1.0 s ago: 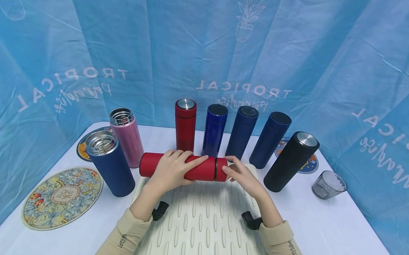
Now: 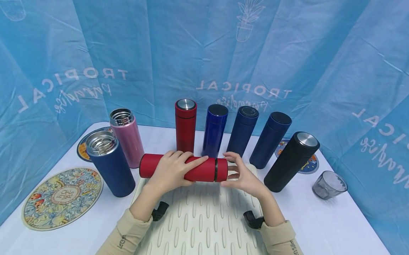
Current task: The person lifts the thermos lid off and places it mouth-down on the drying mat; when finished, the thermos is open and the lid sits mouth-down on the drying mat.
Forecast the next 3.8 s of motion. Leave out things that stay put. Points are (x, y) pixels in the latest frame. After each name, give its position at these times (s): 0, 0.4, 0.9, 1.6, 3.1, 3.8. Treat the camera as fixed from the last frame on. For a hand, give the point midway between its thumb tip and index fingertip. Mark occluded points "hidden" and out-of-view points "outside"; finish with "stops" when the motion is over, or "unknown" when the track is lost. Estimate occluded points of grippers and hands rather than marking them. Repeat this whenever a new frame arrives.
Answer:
left hand: (197, 170) (197, 170) (196, 170) (196, 170) (196, 169) (191, 159)
right hand: (218, 166) (220, 163) (218, 169) (220, 163) (225, 170) (225, 170)

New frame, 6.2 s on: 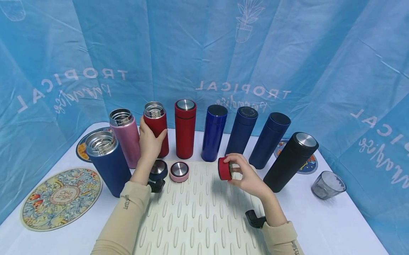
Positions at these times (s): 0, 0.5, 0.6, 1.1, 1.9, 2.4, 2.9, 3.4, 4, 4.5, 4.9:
red thermos lid with steel top: (225, 169) (224, 169) (224, 169) (218, 168) (200, 172) stops
left hand: (151, 122) (150, 122) (151, 122) (151, 122) (151, 122) (151, 122) (151, 122) (151, 123) (151, 123) (151, 123) (163, 125)
right hand: (222, 172) (220, 171) (220, 170) (212, 169) (194, 169) (194, 170) (206, 166) (225, 163) (238, 164) (237, 166) unknown

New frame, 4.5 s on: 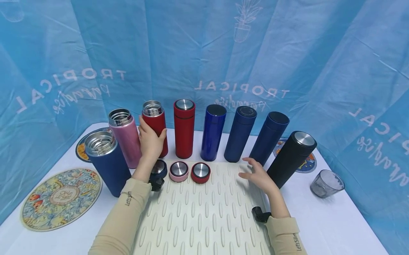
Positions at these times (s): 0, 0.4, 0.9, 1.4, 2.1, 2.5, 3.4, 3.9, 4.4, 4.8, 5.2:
red thermos body: (184, 136) (184, 136) (184, 136) (184, 135) (184, 136) (184, 134) (181, 139) (182, 144) (180, 153) (181, 159) (184, 163)
red thermos lid with steel top: (185, 108) (185, 108) (185, 108) (185, 108) (184, 109) (184, 110) (186, 125) (197, 135) (213, 150) (223, 161) (226, 166)
left hand: (150, 123) (162, 125) (179, 125) (180, 124) (179, 125) (180, 124) (178, 135) (180, 143) (190, 152) (196, 159) (200, 164)

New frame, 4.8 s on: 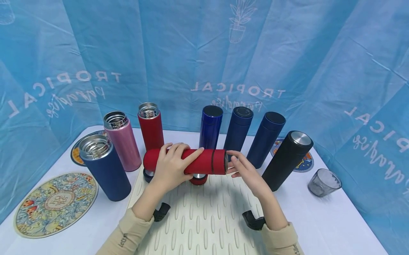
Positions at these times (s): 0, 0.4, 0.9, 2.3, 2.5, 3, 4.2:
red thermos lid with steel top: (220, 162) (224, 167) (224, 169) stops
left hand: (193, 161) (197, 166) (197, 168) stops
right hand: (225, 154) (220, 159) (219, 163) (219, 164) (219, 164) (216, 168) (217, 169)

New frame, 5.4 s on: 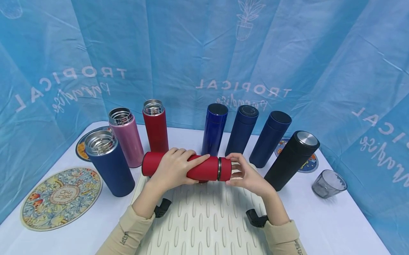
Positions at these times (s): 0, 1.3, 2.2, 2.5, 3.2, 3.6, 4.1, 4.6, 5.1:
red thermos body: (181, 166) (181, 166) (181, 166) (181, 166) (182, 167) (182, 166) (181, 163) (195, 142) (184, 134)
left hand: (199, 168) (200, 169) (199, 168) (199, 168) (200, 169) (199, 168) (196, 163) (189, 143) (180, 130)

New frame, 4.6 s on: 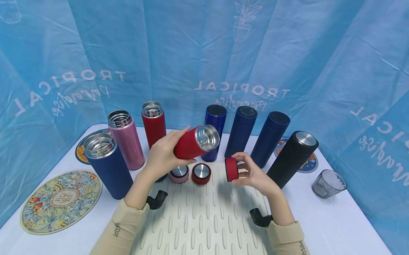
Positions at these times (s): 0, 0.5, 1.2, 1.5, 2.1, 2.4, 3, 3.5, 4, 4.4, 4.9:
red thermos body: (194, 143) (183, 135) stops
red thermos lid with steel top: (231, 169) (231, 169) (231, 169) (230, 169) (231, 167) (228, 169) (223, 172) stops
left hand: (188, 145) (179, 132) (179, 130) (178, 127) stops
right hand: (227, 168) (226, 168) (226, 168) (226, 169) (226, 166) (222, 168) (215, 171) stops

